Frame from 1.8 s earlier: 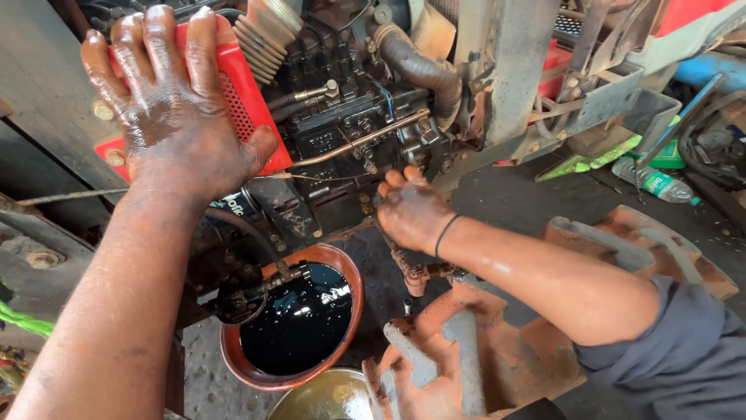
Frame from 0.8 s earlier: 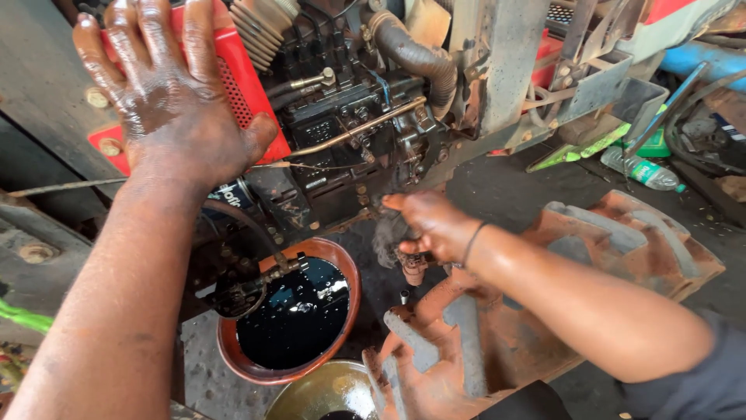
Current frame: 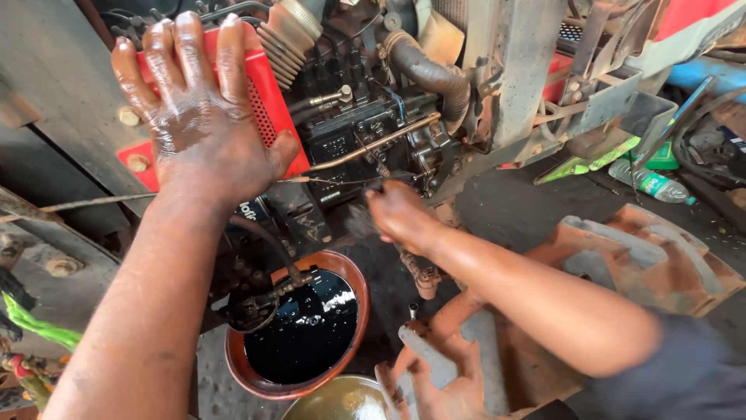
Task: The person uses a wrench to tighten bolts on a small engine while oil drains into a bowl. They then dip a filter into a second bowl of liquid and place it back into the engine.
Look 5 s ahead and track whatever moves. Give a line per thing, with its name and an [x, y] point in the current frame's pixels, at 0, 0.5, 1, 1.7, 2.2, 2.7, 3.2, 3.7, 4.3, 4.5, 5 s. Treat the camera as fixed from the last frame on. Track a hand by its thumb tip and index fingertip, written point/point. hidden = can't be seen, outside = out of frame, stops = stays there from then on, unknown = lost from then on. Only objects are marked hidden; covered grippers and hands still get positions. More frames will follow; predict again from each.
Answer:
dark grey rag: [365, 213] [333, 254] [348, 176] [341, 199] [350, 178] [338, 206] [359, 184] [383, 184] [395, 238] [372, 359] [341, 409]
left hand: [289, 143]/[221, 16] [284, 138]/[217, 13] [287, 141]/[220, 26] [287, 138]/[222, 24] [289, 138]/[222, 17] [292, 138]/[220, 8] [292, 144]/[228, 22] [296, 146]/[227, 30] [320, 216]/[279, 189] [344, 327]/[369, 320] outside/[340, 410]
right hand: [371, 196]/[375, 206] [333, 237]/[342, 237] [365, 159]/[356, 170] [371, 182]/[361, 178] [352, 153]/[353, 169] [347, 174]/[339, 185] [364, 177]/[371, 169] [377, 188]/[377, 189] [398, 253]/[390, 238] [396, 373]/[377, 348] outside/[326, 418]

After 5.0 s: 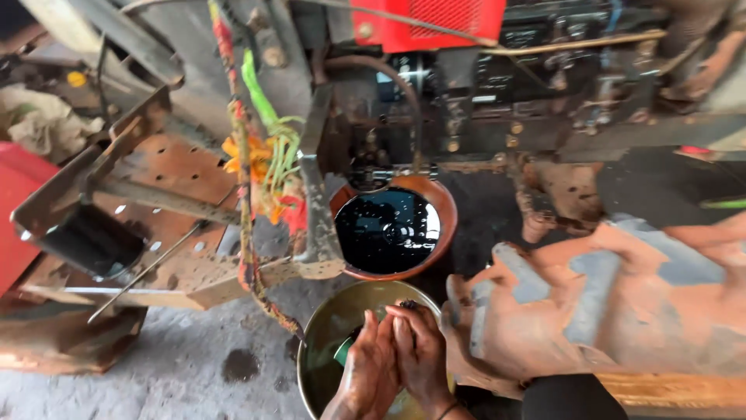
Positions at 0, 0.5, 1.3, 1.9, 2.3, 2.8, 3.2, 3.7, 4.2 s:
dark grey rag: [404, 308] [399, 330] [399, 302] [425, 373] [413, 371] [433, 359] [424, 345] [423, 327] [420, 343]
small green-ended cylindrical filter: [346, 351] [346, 351] [346, 351] [346, 351] [346, 351] [346, 351] [361, 322] [352, 322] [368, 321]
left hand: [365, 318]/[402, 311] [326, 349]/[353, 352] [334, 334]/[354, 341] [341, 335]/[362, 343] [365, 319]/[371, 325] [377, 326]/[375, 321] [395, 343]/[389, 328] stops
right hand: [396, 325]/[390, 308] [401, 314]/[394, 328] [390, 282]/[394, 293] [426, 377]/[423, 366] [414, 371]/[411, 367] [422, 355]/[419, 341] [421, 350]/[420, 336] [416, 336]/[414, 315] [422, 327]/[413, 338]

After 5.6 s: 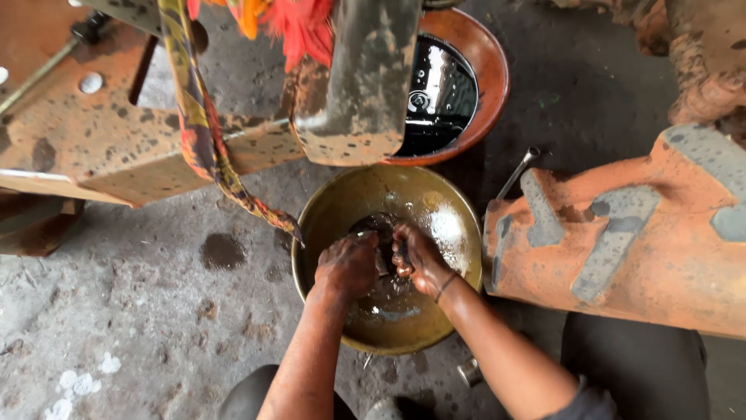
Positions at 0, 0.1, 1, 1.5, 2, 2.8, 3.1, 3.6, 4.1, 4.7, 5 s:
dark grey rag: [400, 251] [388, 249] [383, 251] [400, 159] outside outside outside outside outside outside outside
small green-ended cylindrical filter: [380, 257] [373, 251] [367, 261] [373, 271] [363, 269] [365, 281] [361, 281] [369, 266] [366, 263] [379, 266] [379, 265]
left hand: [366, 258]/[374, 244] [363, 260]/[371, 245] [352, 272]/[350, 251] [348, 276]/[353, 259] [356, 265]/[353, 261] [364, 286]/[359, 257] [356, 280]/[361, 255] [373, 277]/[367, 245] [368, 274]/[364, 248] [382, 274]/[371, 246] [383, 269]/[371, 241]
right hand: [397, 230]/[396, 231] [389, 239]/[387, 228] [387, 252]/[387, 257] [406, 168]/[416, 148] outside outside outside outside outside [400, 30]/[409, 16] [419, 2]/outside

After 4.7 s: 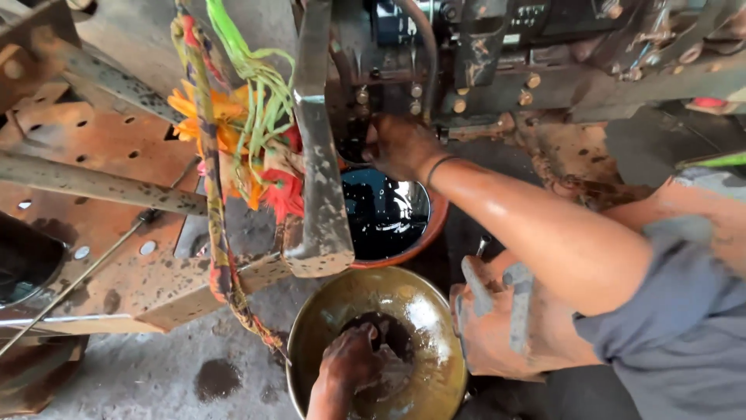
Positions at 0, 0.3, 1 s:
dark grey rag: [364, 140] [367, 121] [441, 116]
right hand: [374, 160]/[380, 148] [385, 142]/[375, 126] [450, 133]/[458, 109]

